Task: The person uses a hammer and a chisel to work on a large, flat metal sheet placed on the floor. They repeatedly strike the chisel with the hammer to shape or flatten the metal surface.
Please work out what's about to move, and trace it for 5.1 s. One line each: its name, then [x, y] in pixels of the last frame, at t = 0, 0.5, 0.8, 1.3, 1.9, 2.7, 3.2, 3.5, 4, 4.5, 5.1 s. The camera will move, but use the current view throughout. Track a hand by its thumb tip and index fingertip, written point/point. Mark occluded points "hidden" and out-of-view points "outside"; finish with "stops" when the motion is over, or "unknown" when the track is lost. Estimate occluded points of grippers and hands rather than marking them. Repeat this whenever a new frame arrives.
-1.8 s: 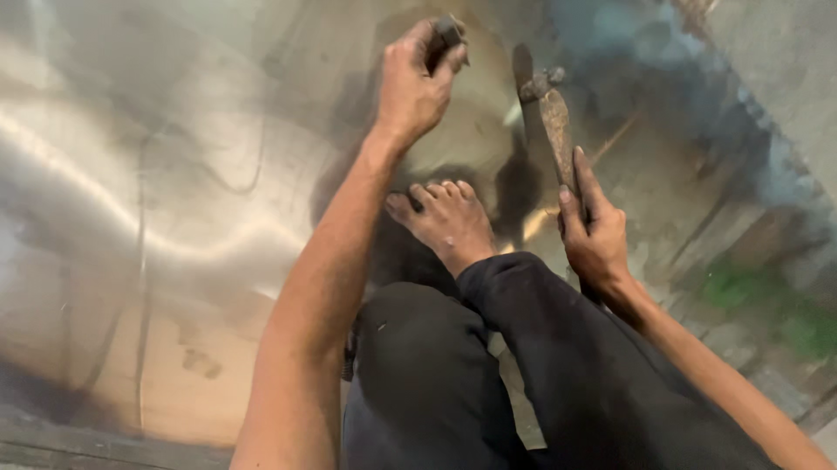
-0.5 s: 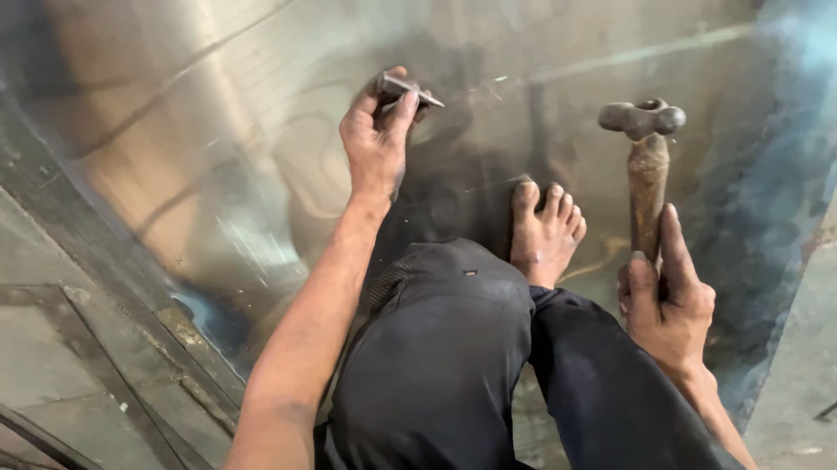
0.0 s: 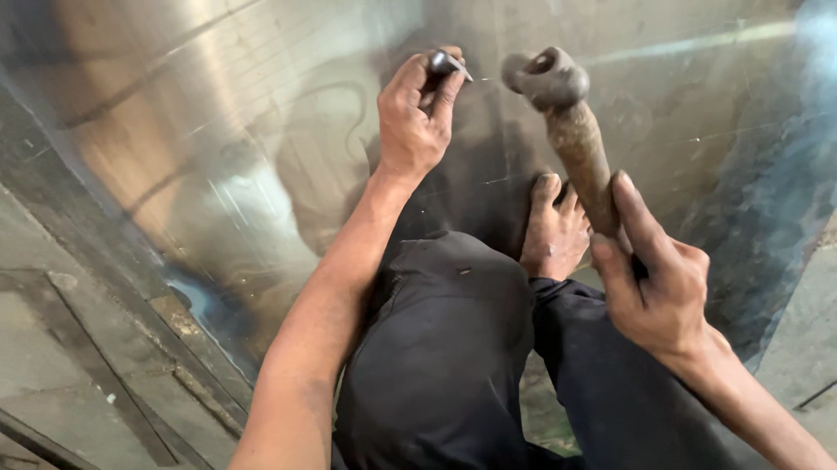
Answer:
ball-peen hammer with wooden handle: [583, 159] [634, 174] [700, 208] [826, 182] [717, 148] [632, 75] [646, 112] [720, 148] [835, 73] outside outside
small pointed metal chisel: [450, 65] [571, 15] [623, 10] [702, 3] outside outside outside outside outside outside [246, 35]
left hand: [458, 73]/[455, 57] [570, 31]/[568, 5] outside/[695, 6] [708, 17]/[715, 10] outside outside outside unknown
right hand: [594, 235]/[621, 176] [627, 246]/[666, 192] [671, 262]/[720, 221] [768, 240]/outside [693, 207]/[743, 148] [617, 153]/[687, 57] [641, 182]/[677, 124] [697, 204]/[749, 153] [787, 165]/outside [777, 72]/outside outside

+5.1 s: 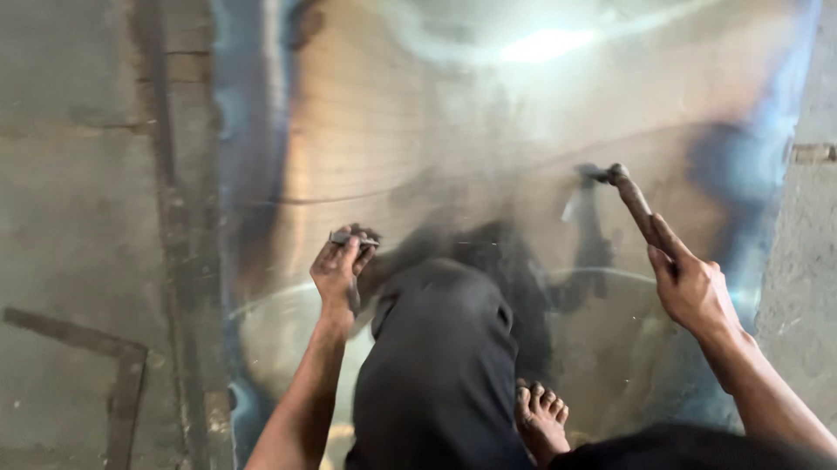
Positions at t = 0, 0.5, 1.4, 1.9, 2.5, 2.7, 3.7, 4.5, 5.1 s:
ball-peen hammer with wooden handle: [638, 211] [533, 177] [285, 94] [286, 101] [617, 192] [616, 195] [596, 124] [667, 225] [799, 132]
small pointed metal chisel: [353, 240] [212, 167] [230, 167] [210, 166] [500, 54] [504, 71] hidden [686, 73] [704, 83]
left hand: [353, 243]/[348, 232] [209, 158]/[206, 156] [234, 164]/[227, 164] [214, 160]/[203, 155] [506, 55]/[508, 49] [509, 75]/[509, 70] [503, 72]/[514, 56] [696, 74]/[691, 71] [694, 92]/[712, 78]
right hand: [655, 260]/[662, 227] [425, 141]/[406, 116] [330, 107]/[292, 74] [335, 116]/[297, 85] [611, 230]/[635, 204] [613, 230]/[635, 202] [612, 162]/[635, 106] [648, 258]/[682, 238] [773, 165]/outside

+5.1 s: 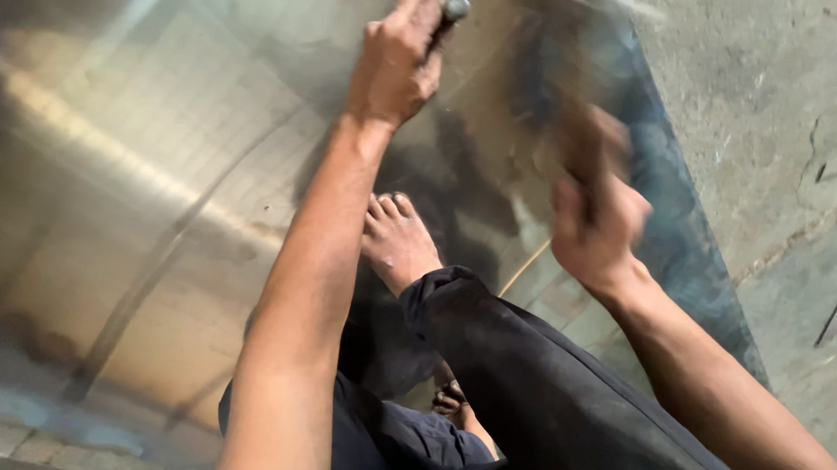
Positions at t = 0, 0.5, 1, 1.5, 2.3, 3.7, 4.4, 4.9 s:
ball-peen hammer with wooden handle: [578, 111] [479, 109] [363, 80] [55, 46] [152, 64] [163, 37] [130, 73] [105, 73]
small pointed metal chisel: [449, 18] [107, 120] [89, 98] [69, 73] [7, 58] outside outside outside
left hand: [447, 36]/[451, 6] [114, 113]/[96, 99] unknown
right hand: [577, 157]/[626, 77] [497, 168]/[502, 111] [390, 126]/[377, 60] [167, 83]/[79, 10] [253, 139]/[195, 56] [221, 101]/[174, 14] [228, 138]/[164, 56] [174, 124]/[111, 43]

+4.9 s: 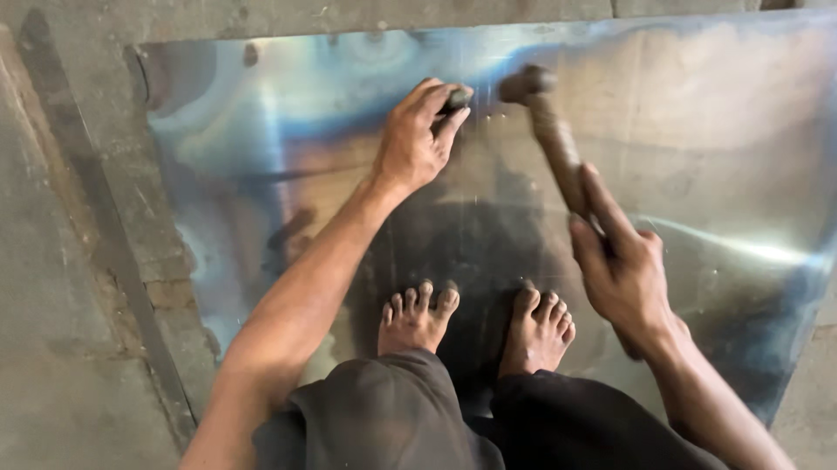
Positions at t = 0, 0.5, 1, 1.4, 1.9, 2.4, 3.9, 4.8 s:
ball-peen hammer with wooden handle: [562, 163] [575, 164] [476, 79] [523, 162] [387, 108] [294, 39] [282, 109] [162, 126]
small pointed metal chisel: [456, 101] [386, 26] [406, 18] [199, 39] [207, 49] [185, 33] [167, 126] [175, 118]
left hand: [457, 100]/[452, 87] [394, 30]/[392, 21] [421, 28]/[411, 13] [205, 23]/[192, 11] [213, 39]/[208, 34] [207, 36]/[201, 38] [175, 130]/[165, 128] [188, 122]/[172, 119]
right hand: [573, 217]/[586, 157] [587, 224]/[605, 166] [508, 144]/[516, 78] [537, 221]/[549, 163] [444, 191]/[425, 117] [333, 87]/[305, 21] [327, 144]/[293, 90] [225, 148]/[157, 96]

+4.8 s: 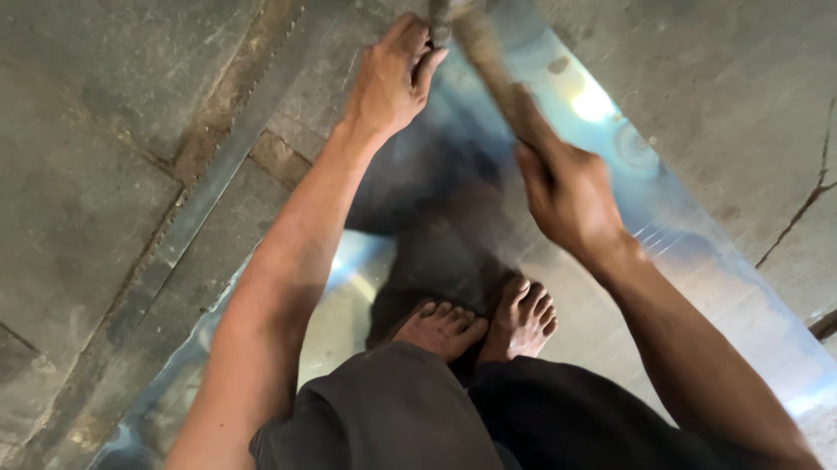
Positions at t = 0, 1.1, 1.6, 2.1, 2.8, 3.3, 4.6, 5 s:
ball-peen hammer with wooden handle: [504, 85] [505, 122] [670, 424] [608, 442] [782, 450] [696, 465] outside outside
small pointed metal chisel: [437, 37] [445, 76] [664, 87] [795, 333] [795, 335] [782, 380] [760, 378] [749, 389]
left hand: [441, 48]/[435, 35] [449, 87]/[445, 76] [671, 103]/[675, 68] [794, 339]/[798, 333] [785, 338]/[801, 339] [774, 387]/[786, 385] [755, 387]/[761, 383] [749, 394]/[770, 406]
right hand: [525, 145]/[538, 71] [538, 195]/[547, 132] [636, 440]/[665, 434] [583, 463]/[601, 462] outside outside outside outside

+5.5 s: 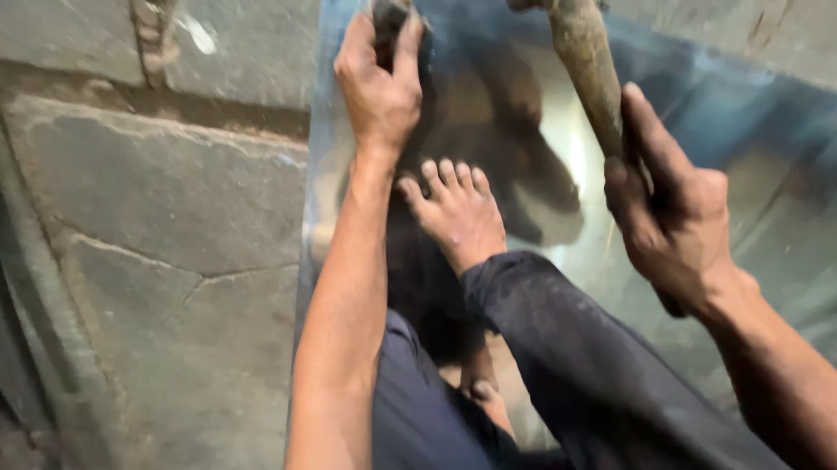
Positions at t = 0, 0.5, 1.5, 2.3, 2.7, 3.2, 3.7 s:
ball-peen hammer with wooden handle: [595, 85] [501, 78] [508, 72] [588, 79] [522, 56] [610, 82] [562, 82]
small pointed metal chisel: [391, 18] [417, 51] [414, 41] [383, 15] [425, 17] [383, 10] [403, 13]
left hand: [412, 16]/[406, 6] [425, 34]/[418, 9] [425, 17]/outside outside [435, 0]/outside outside/[393, 6] outside
right hand: [615, 163]/[632, 84] [558, 157]/[556, 76] [568, 151]/[574, 66] [616, 171]/[636, 92] [566, 121]/[576, 20] [622, 151]/[643, 73] [587, 162]/[609, 79]

